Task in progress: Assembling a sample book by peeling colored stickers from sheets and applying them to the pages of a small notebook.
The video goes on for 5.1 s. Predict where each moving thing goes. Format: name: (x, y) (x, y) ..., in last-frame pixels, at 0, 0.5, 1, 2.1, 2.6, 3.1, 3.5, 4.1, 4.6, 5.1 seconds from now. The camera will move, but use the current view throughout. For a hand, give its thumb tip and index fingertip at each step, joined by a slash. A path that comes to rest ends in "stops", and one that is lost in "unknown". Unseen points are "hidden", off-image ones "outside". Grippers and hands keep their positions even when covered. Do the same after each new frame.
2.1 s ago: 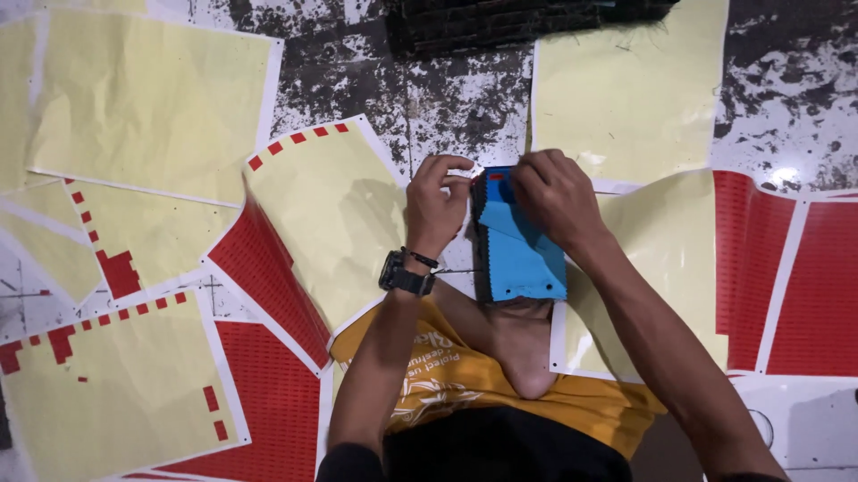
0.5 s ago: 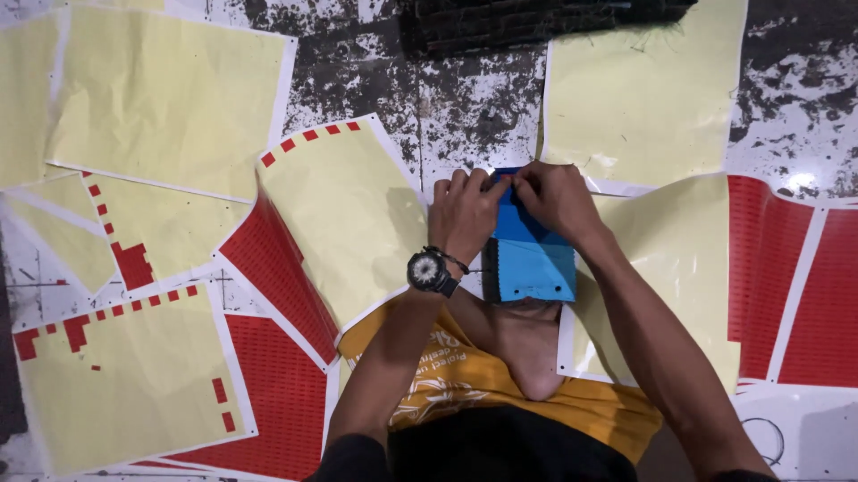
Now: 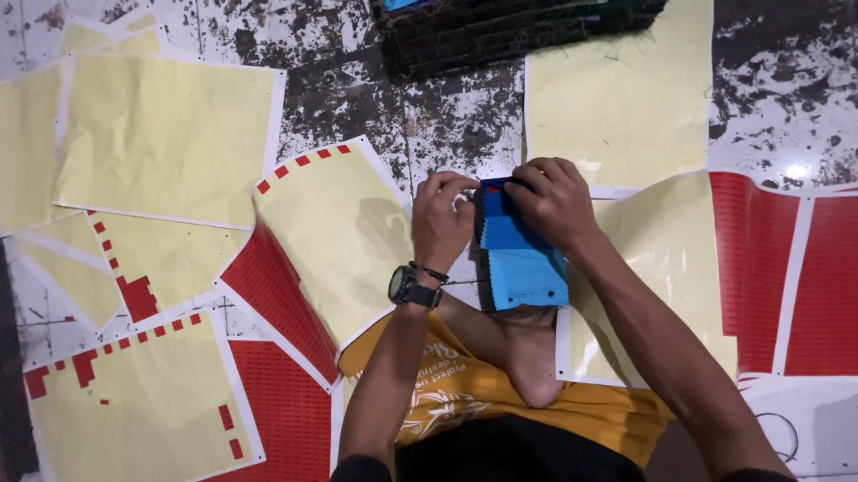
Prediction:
small red sticker: hidden (491, 207) (490, 187) hidden hidden hidden hidden hidden hidden hidden
small red sticker: hidden hidden hidden hidden (496, 217) (496, 188) (495, 186) hidden hidden hidden
small red sticker: hidden hidden hidden hidden hidden hidden hidden hidden (491, 221) (495, 184)
left hand: (457, 201)/(479, 188) (471, 202)/(481, 178) (463, 205)/(476, 194) (468, 178)/(473, 164) (506, 172)/(496, 161) (463, 195)/(466, 187) (481, 198)/(492, 188) (472, 176)/(478, 162) (480, 168)/(487, 158) (464, 193)/(471, 184)
right hand: (509, 186)/(510, 187) (512, 218)/(509, 216) (505, 195)/(501, 195) (519, 253)/(513, 233) (507, 221)/(505, 221) (514, 195)/(509, 196) (513, 191)/(512, 174) (516, 224)/(519, 218) (503, 223)/(498, 224) (509, 189)/(509, 189)

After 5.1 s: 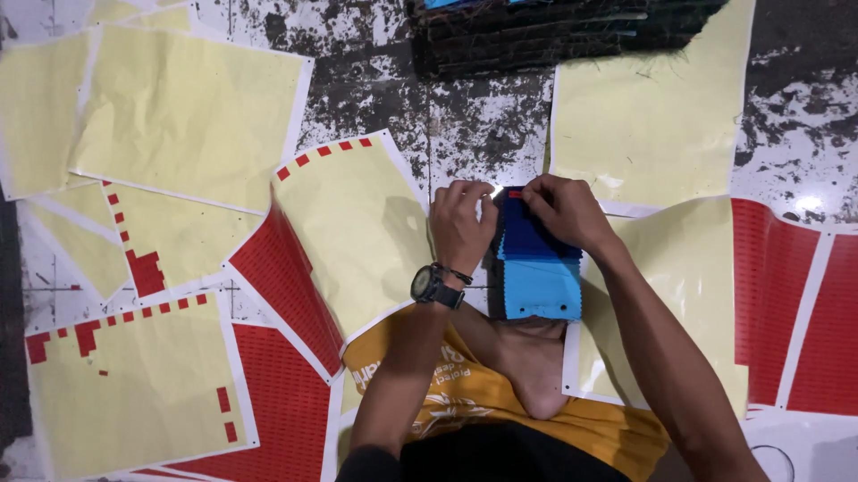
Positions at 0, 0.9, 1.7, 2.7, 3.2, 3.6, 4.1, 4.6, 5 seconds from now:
left hand: (484, 201)/(491, 193) (490, 185)/(505, 175) (472, 175)/(475, 163) (483, 203)/(502, 184) (505, 198)/(523, 199) (514, 194)/(523, 198) (535, 206)/(541, 197) (707, 360)/(722, 352) (713, 357)/(720, 343)
right hand: (529, 200)/(529, 200) (541, 238)/(540, 225) (539, 218)/(533, 214) (532, 192)/(534, 192) (534, 269)/(530, 247) (533, 299)/(533, 294) (614, 313)/(606, 297) (688, 359)/(709, 356) (689, 355)/(706, 354)

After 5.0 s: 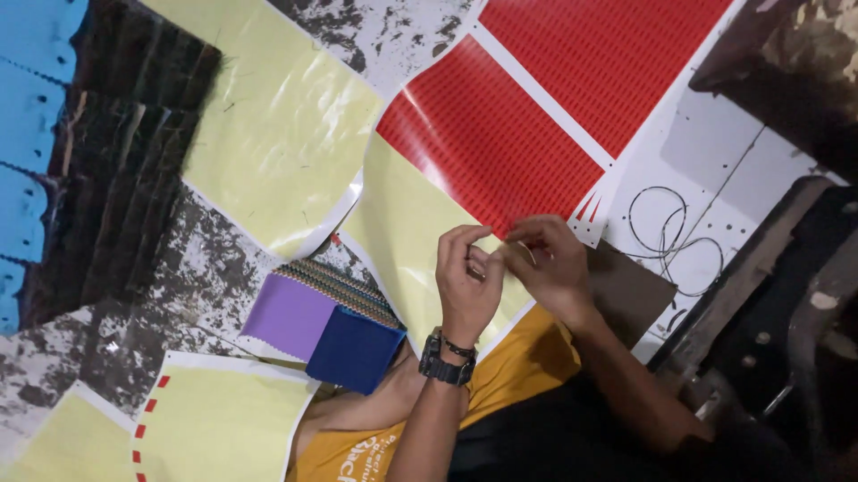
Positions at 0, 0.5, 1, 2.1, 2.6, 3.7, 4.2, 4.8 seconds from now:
small red sticker: hidden hidden hidden hidden (493, 230) (472, 226) (476, 220) (476, 219)
left hand: (497, 252)/(491, 234) (491, 253)/(489, 244) (503, 256)/(477, 226) (490, 248)/(453, 212) (495, 235)/(449, 198) (430, 222)/(420, 197) (426, 216)/(425, 189) (421, 219)/(422, 188)
right hand: (503, 248)/(510, 235) (496, 242)/(505, 241) (504, 258)/(507, 248) (495, 232)/(507, 217) (500, 242)/(506, 214) (485, 223)/(497, 207) (474, 278)/(486, 265) (488, 206)/(497, 202)

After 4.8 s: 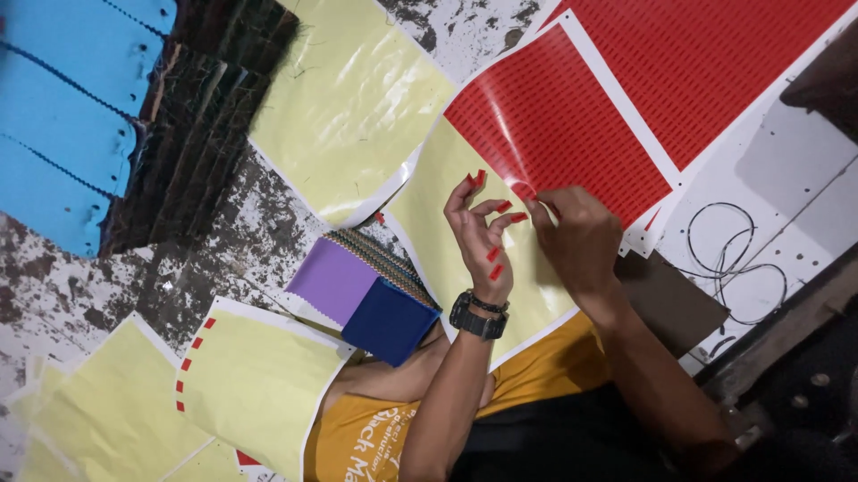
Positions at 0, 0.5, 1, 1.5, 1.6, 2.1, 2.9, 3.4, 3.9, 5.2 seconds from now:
fabric swatch sample book: (363, 296) (363, 296) (363, 296) (348, 318) (355, 315) (379, 301) (368, 307) (357, 319) (367, 309) (362, 313)
small red sticker: (517, 217) (488, 200) (321, 301) (322, 302) (313, 294) (311, 287) (300, 291) hidden hidden hidden
left hand: (464, 209)/(468, 179) (427, 200)/(432, 178) (282, 303)/(326, 301) (242, 342)/(272, 311) (264, 339)/(267, 323) (294, 330)/(294, 319) (296, 321)/(285, 298) (296, 327)/(275, 302) (295, 326)/(293, 305) (280, 329)/(271, 314)
right hand: (531, 205)/(541, 203) (464, 272)/(487, 250) (341, 296)/(336, 290) (334, 302)/(331, 298) (321, 293)/(324, 290) (323, 284)/(324, 284) (307, 288)/(309, 284) (312, 296)/(310, 291) (322, 280)/(324, 278) (318, 298)/(318, 295)

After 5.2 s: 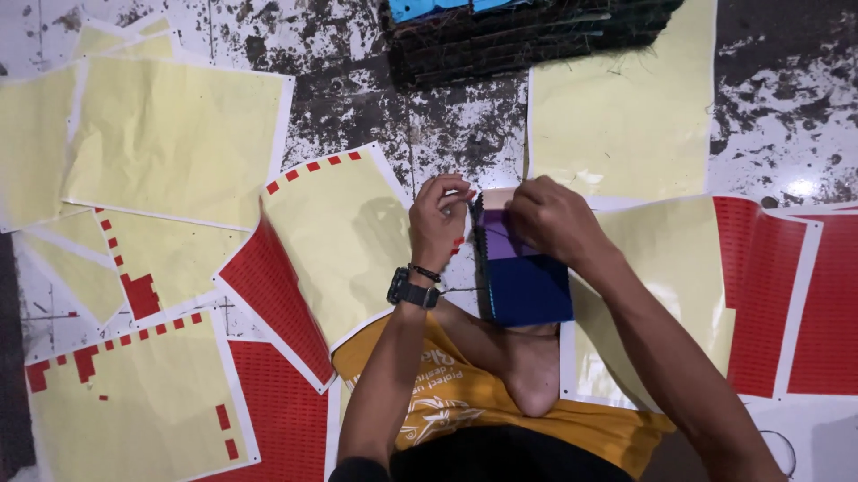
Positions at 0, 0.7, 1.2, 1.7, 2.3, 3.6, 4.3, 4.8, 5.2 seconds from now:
left hand: (457, 206)/(469, 189) (475, 207)/(490, 188) (461, 216)/(482, 202) (475, 212)/(491, 203) (472, 214)/(478, 181) (464, 215)/(482, 201) (496, 188)/(494, 174) (469, 204)/(479, 197) (480, 201)/(490, 198)
right hand: (514, 216)/(519, 214) (513, 215)/(510, 215) (510, 209)/(506, 209) (513, 201)/(509, 191) (515, 226)/(506, 219) (514, 196)/(515, 198) (506, 228)/(500, 230) (513, 198)/(512, 201) (519, 198)/(512, 179)

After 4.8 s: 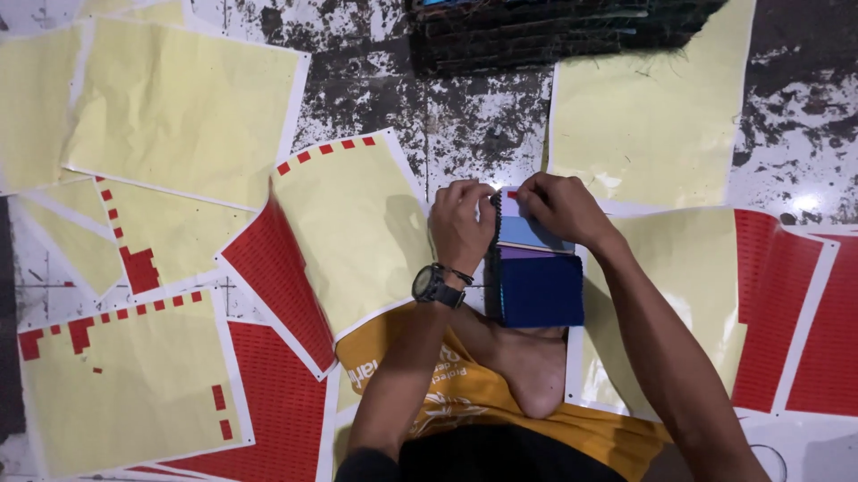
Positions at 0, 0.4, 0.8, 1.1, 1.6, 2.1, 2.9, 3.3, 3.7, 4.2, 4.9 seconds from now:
left hand: (483, 201)/(493, 194) (493, 198)/(504, 196) (485, 192)/(493, 170) (514, 175)/(516, 165) (504, 179)/(506, 172) (470, 189)/(474, 182) (491, 202)/(509, 199) (478, 191)/(492, 183) (506, 159)/(521, 156) (474, 190)/(478, 182) (488, 208)/(495, 208)
right hand: (527, 198)/(526, 200) (533, 197)/(527, 178) (533, 217)/(536, 205) (522, 234)/(514, 229) (520, 236)/(517, 236) (527, 208)/(521, 206) (535, 193)/(531, 187) (534, 215)/(535, 211) (522, 230)/(515, 226) (526, 208)/(521, 207) (531, 202)/(526, 190)

